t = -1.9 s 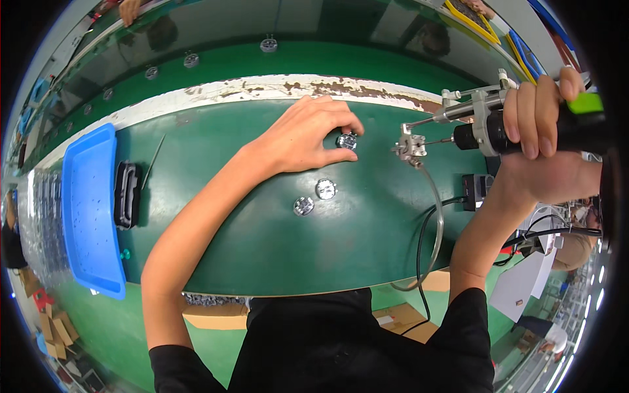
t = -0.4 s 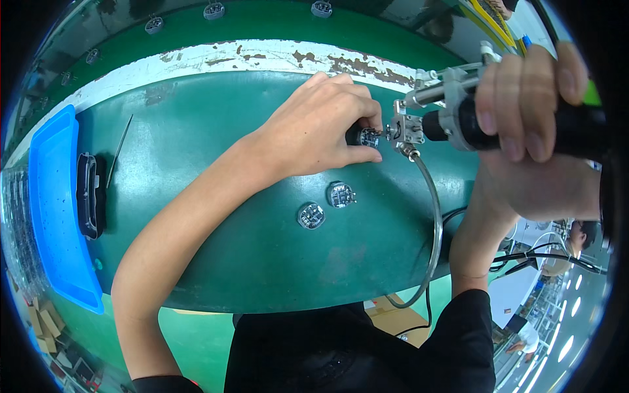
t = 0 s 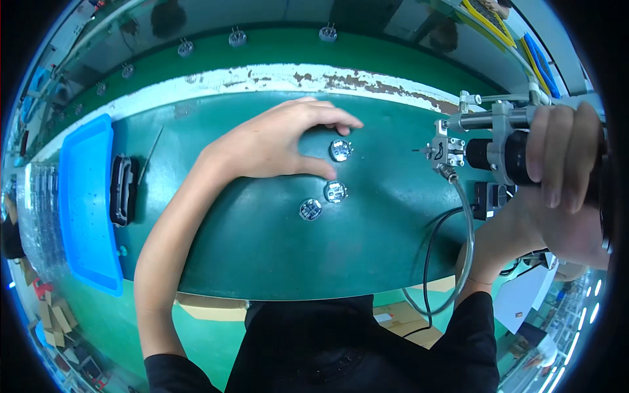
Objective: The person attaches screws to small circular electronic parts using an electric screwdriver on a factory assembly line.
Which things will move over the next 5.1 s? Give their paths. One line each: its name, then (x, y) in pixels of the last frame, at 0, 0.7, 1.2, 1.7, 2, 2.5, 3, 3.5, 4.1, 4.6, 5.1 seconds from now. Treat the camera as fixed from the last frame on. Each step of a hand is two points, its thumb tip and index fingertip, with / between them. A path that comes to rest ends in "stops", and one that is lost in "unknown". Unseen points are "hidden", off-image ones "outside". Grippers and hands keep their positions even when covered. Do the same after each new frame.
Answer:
black electric screwdriver with screw feeder: (531, 157) (537, 125) (573, 161) (577, 160) (577, 158) (577, 155) (571, 152) (583, 157) (575, 125) (579, 124) (578, 119)
small round electronic part: (340, 150) (346, 167) (386, 271) (386, 309) (385, 313) (389, 322) (373, 304) (281, 140) (306, 143) (283, 100) (182, 53)
left hand: (336, 168)/(353, 129) (341, 183)/(341, 154) (374, 270)/(381, 261) (372, 302)/(367, 306) (373, 307)/(360, 315) (376, 318)/(359, 333) (370, 303)/(346, 296) (287, 157)/(281, 135) (315, 161)/(312, 138) (295, 110)/(283, 89) (196, 62)/(169, 48)

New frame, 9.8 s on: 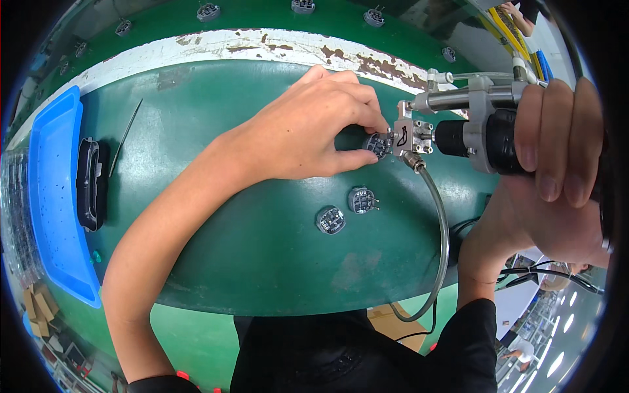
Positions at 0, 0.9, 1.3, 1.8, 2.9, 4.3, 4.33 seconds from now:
black electric screwdriver with screw feeder: (516, 140) (552, 159) (535, 149) (526, 136) (583, 181) (599, 203) (587, 200)
small round electronic part: (378, 144) (362, 136) (366, 137) (366, 134) (345, 181) stops
small round electronic part: (303, 5) (303, 5) (303, 5) (303, 5) (379, 118) (374, 127) (372, 129)
left hand: (362, 157)/(367, 135) (372, 158)/(347, 121) (371, 157)/(347, 121) (371, 155)/(347, 122) (368, 126)/(377, 102) (364, 147)/(371, 124) (363, 148)/(370, 125)

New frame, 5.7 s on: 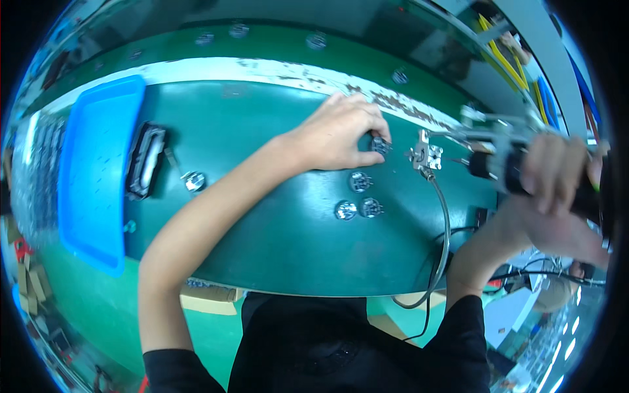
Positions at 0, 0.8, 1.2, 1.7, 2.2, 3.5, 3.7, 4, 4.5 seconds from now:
black electric screwdriver with screw feeder: (531, 172) (577, 196) (590, 197) (583, 175) (552, 139) (553, 149) (553, 154) (556, 160) (550, 140)
small round electronic part: (380, 145) (252, 207) (252, 207) (252, 207) (252, 207) (252, 207) (252, 207) (252, 207) hidden
small round electronic part: (194, 181) hidden hidden hidden hidden (207, 205) (210, 221) (210, 221) hidden
thin metal rod: (175, 163) hidden hidden hidden (213, 215) (222, 182) (174, 165) (169, 171) (169, 171)
left hand: (375, 162)/(380, 141) (324, 169)/(331, 135) (397, 192)/(411, 153) (404, 216)/(409, 210) (281, 234)/(273, 230) (195, 205)/(205, 191) (198, 202)/(203, 197) (183, 200)/(184, 189) (227, 230)/(223, 221)

